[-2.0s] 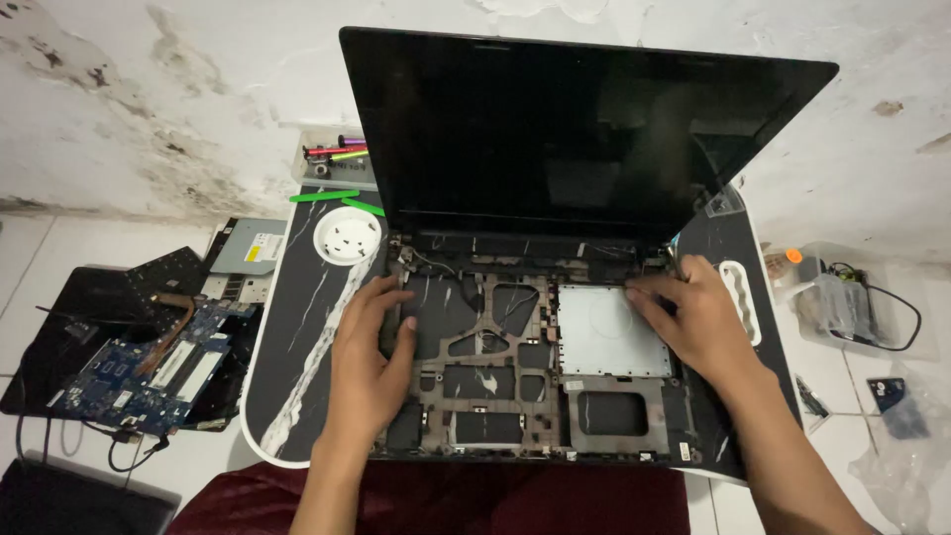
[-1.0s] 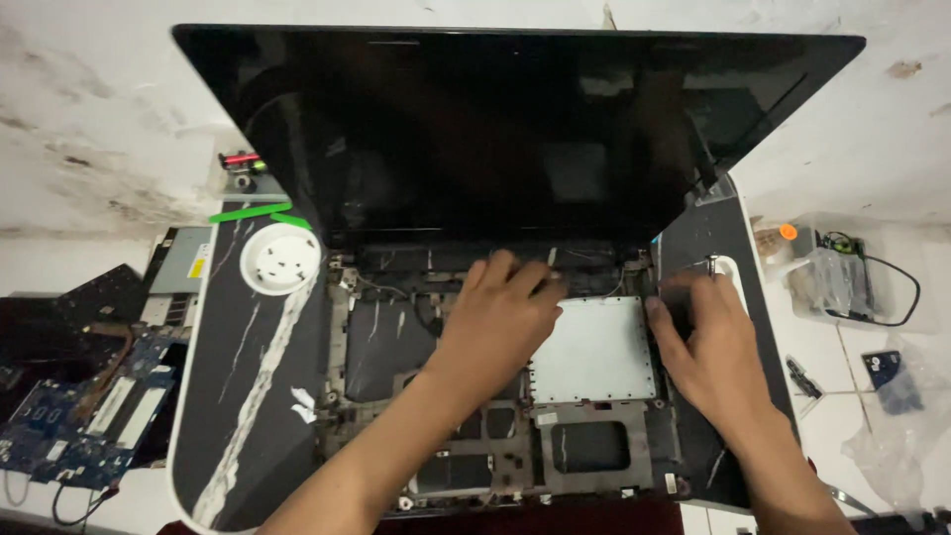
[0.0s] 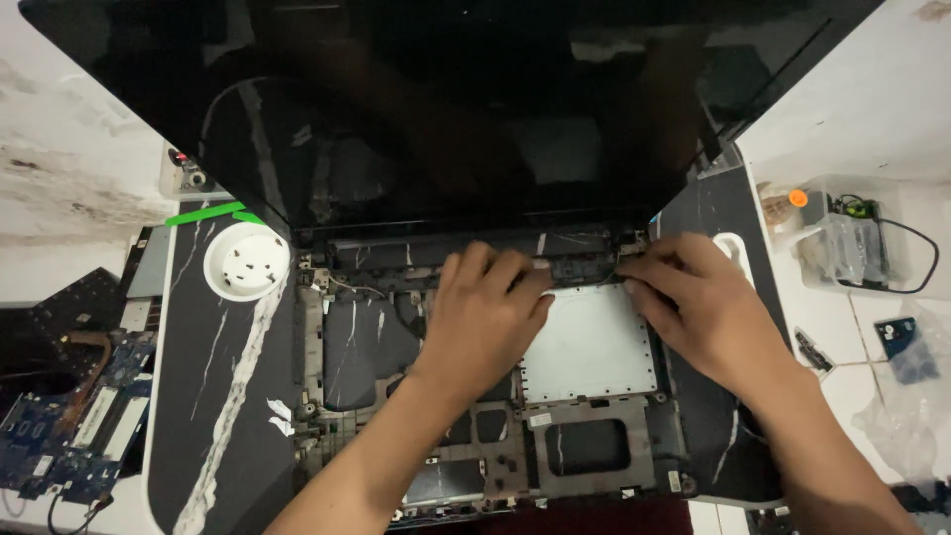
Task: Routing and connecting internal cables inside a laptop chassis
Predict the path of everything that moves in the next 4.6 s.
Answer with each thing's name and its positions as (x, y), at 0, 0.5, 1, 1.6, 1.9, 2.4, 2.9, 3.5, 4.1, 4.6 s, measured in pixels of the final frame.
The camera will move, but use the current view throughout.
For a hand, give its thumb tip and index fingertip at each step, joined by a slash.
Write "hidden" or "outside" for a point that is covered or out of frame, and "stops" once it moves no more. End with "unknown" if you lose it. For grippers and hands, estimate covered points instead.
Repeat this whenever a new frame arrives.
left hand: (543, 297)/(542, 280) (525, 278)/(536, 275) (525, 292)/(548, 278) (523, 285)/(556, 285) (537, 296)/(576, 282) (553, 300)/(582, 284) (541, 298)/(568, 284) (545, 304)/(563, 293) (541, 291)/(552, 295) (544, 296)/(550, 299)
right hand: (636, 289)/(619, 268) (633, 288)/(618, 263) (634, 288)/(617, 261) (629, 287)/(617, 264) (631, 285)/(616, 278) (632, 281)/(611, 282) (631, 277)/(612, 282) (615, 285)/(607, 275) (610, 279)/(609, 273) (609, 283)/(607, 287)

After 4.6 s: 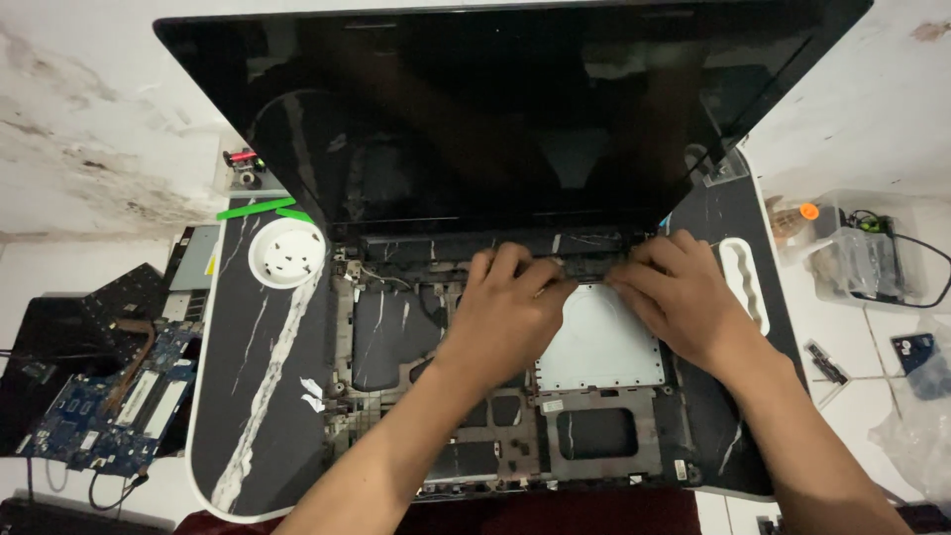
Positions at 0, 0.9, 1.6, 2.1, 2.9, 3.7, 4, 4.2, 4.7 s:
thin antenna cable: (590, 281) (587, 282) (583, 283) (593, 282) (596, 279) (603, 279) (602, 280) (604, 279) (612, 278)
left hand: (557, 289)/(563, 292) (555, 302)/(566, 291) (545, 297)/(557, 289) (565, 296)/(574, 294) (552, 305)/(564, 286) (563, 305)/(587, 284) (584, 311)/(606, 287) (584, 300)/(604, 283) (587, 304)/(592, 281)
right hand: (619, 280)/(617, 284) (628, 289)/(611, 287) (629, 291)/(615, 291) (630, 291)/(611, 289) (637, 282)/(634, 264) stops

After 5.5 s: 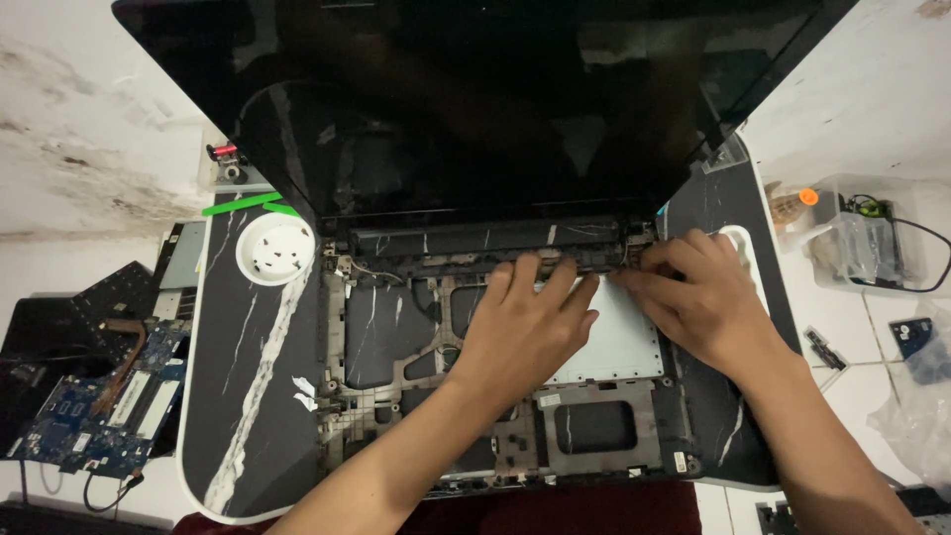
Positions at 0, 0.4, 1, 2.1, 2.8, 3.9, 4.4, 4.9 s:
left hand: (590, 313)/(587, 277) (589, 309)/(586, 274) (583, 306)/(582, 273) (575, 265)/(579, 277) (576, 255)/(571, 265) (581, 266)/(580, 258) (577, 275)/(593, 256) (574, 273)/(586, 246)
right hand: (634, 280)/(620, 279) (632, 284)/(621, 277) (640, 282)/(631, 277) (637, 273)/(638, 252) (644, 273)/(627, 271) stops

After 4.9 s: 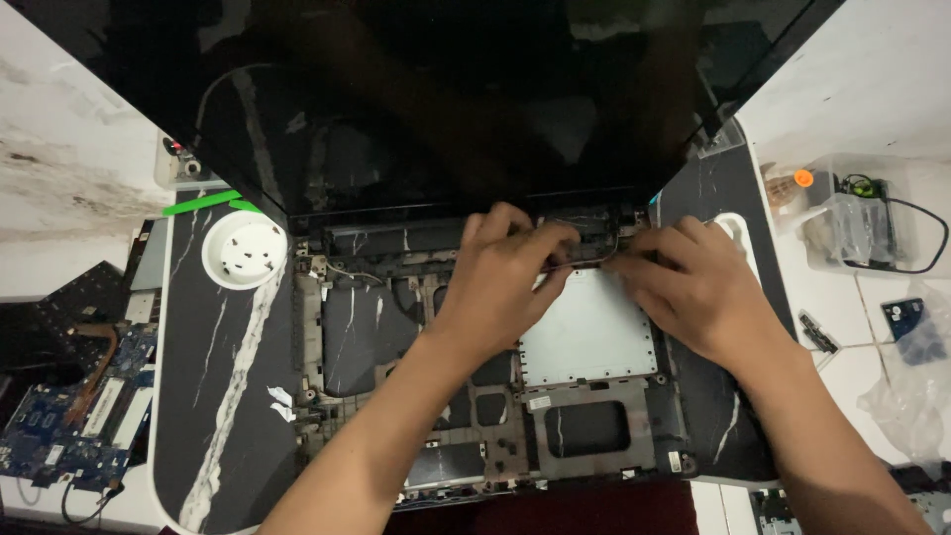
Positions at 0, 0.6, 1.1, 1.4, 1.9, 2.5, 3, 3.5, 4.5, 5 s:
thin antenna cable: (588, 263) (595, 265) (594, 265) (598, 266) (586, 265) (576, 261) (565, 266) stops
left hand: (564, 268)/(575, 240) (552, 260)/(582, 249) (543, 269)/(584, 257) (554, 270)/(585, 258) (557, 271)/(567, 246) (521, 269)/(537, 237) (515, 272)/(541, 267) (516, 269)/(529, 270) (545, 270)/(551, 257) (535, 267)/(541, 270)
right hand: (627, 271)/(616, 270) (642, 267)/(606, 269) (629, 266)/(604, 276) (622, 269)/(599, 273) (631, 272)/(615, 266) (630, 278)/(610, 261) (643, 277)/(588, 268) (630, 303)/(576, 273) (651, 291)/(583, 270) (632, 279)/(590, 265)

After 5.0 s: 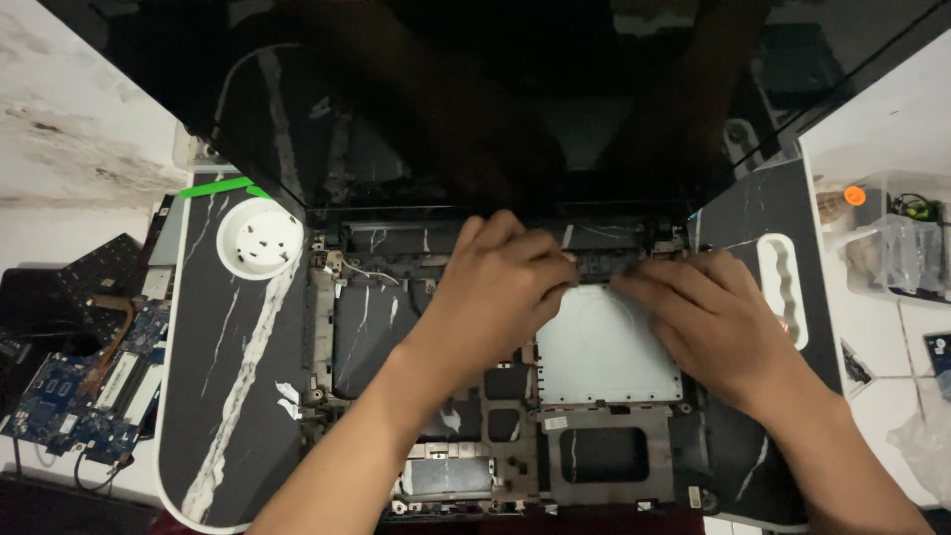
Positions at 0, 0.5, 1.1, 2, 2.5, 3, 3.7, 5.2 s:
left hand: (562, 281)/(567, 284) (564, 283)/(557, 294) (567, 281)/(566, 291) (567, 305)/(570, 305) (556, 305)/(561, 299) (549, 316)/(553, 308) (553, 305)/(560, 299) (557, 337)/(556, 310)

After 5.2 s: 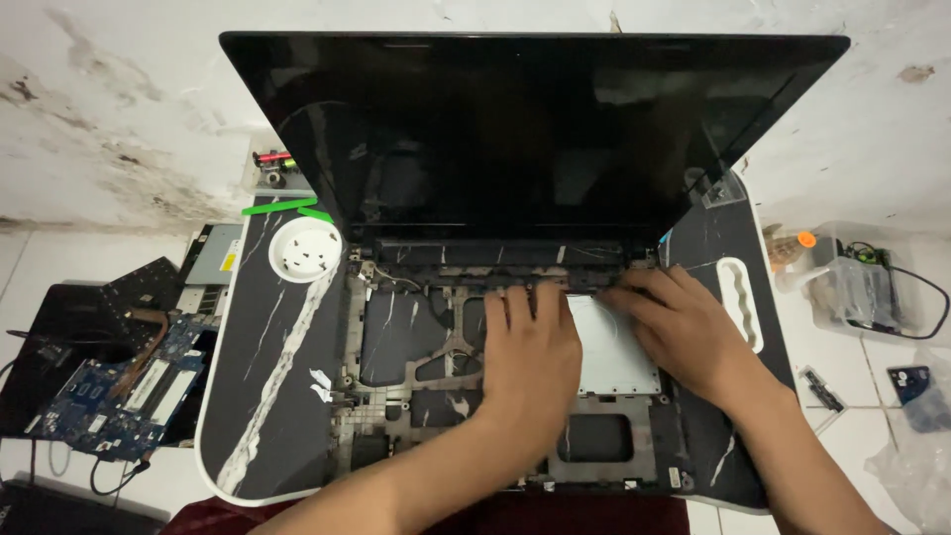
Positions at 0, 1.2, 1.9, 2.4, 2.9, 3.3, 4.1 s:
thin antenna cable: (584, 293) (560, 290) (538, 285) (536, 285) (533, 286) (535, 281) (541, 282)
left hand: (554, 331)/(553, 311) (501, 310)/(525, 297) (510, 298)/(516, 278) (512, 295)/(520, 277) (512, 296)/(516, 282) (513, 294)/(518, 283) (513, 302)/(524, 297)
right hand: (642, 312)/(606, 293) (635, 315)/(603, 293) (551, 296)/(557, 292) (551, 287)/(552, 279) (548, 294)/(559, 291) (547, 284)/(549, 279) (559, 286)/(548, 280)

